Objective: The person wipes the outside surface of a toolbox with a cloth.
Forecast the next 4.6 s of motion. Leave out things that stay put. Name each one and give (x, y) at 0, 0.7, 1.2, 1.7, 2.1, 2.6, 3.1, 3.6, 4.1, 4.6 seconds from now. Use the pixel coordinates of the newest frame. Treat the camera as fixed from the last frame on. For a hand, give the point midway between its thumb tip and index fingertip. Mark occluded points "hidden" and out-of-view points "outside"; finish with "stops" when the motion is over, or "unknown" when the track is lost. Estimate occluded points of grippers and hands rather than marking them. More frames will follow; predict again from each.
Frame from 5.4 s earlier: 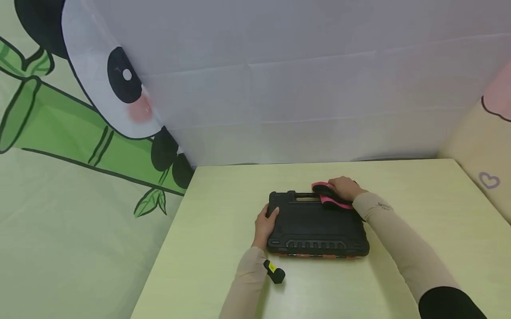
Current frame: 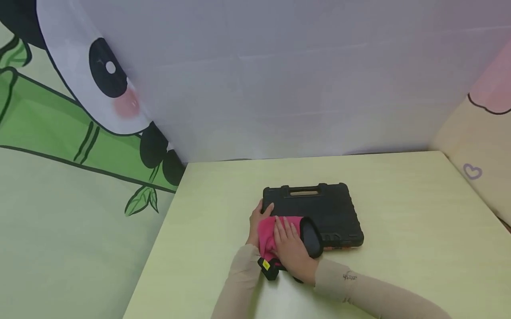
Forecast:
pink and black cloth: (286, 241) (321, 232) (353, 222) (350, 223) (321, 231) (291, 232) (291, 235) (331, 232) (356, 233) (355, 228)
right hand: (266, 235) (306, 228) (338, 220) (335, 221) (304, 229) (274, 230) (275, 232) (315, 230) (342, 229) (340, 219)

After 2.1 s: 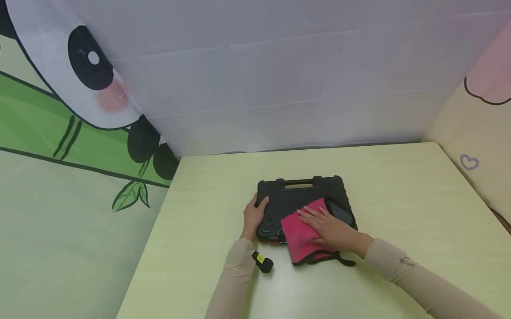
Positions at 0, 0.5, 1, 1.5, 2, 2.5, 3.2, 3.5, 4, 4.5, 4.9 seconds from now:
pink and black cloth: (313, 231) (282, 231) (282, 234) (323, 232) (349, 234) (348, 229) (309, 226) (302, 218) (294, 204) (298, 202) (298, 202)
right hand: (295, 230) (264, 230) (265, 232) (306, 231) (334, 231) (331, 220) (290, 223) (284, 210) (278, 193) (287, 182) (331, 167)

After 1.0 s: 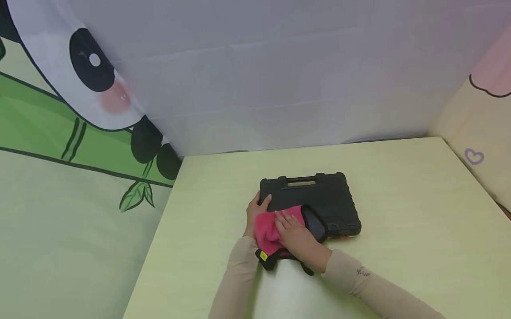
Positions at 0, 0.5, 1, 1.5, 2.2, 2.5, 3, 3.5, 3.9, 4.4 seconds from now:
pink and black cloth: (286, 231) (327, 229) (352, 231) (352, 226) (312, 223) (305, 215) (297, 202) (301, 199) stops
right hand: (268, 230) (310, 228) (338, 227) (335, 217) (293, 220) (287, 208) (281, 191) (290, 180) (334, 164) (336, 178)

